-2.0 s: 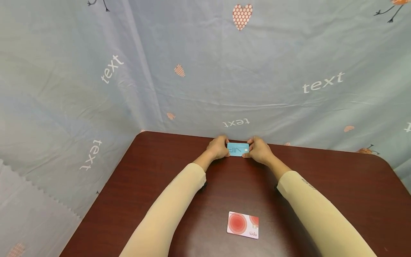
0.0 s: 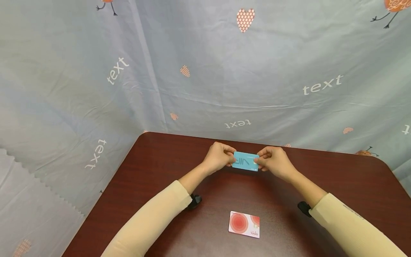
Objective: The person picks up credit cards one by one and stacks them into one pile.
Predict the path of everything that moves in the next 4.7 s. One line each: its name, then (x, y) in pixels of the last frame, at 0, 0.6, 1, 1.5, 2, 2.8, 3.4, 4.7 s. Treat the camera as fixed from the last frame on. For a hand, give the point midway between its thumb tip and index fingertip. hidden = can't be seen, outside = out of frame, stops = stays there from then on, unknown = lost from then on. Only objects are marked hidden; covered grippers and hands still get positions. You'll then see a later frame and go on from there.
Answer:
light blue VIP card: (245, 161) (248, 176) (249, 182) (249, 190) (250, 199) (247, 213) (246, 222) (245, 225)
left hand: (227, 156) (229, 169) (230, 176) (231, 183) (230, 192) (226, 205) (227, 212) (226, 215)
right hand: (247, 159) (249, 172) (250, 178) (252, 187) (252, 195) (249, 209) (247, 216) (245, 220)

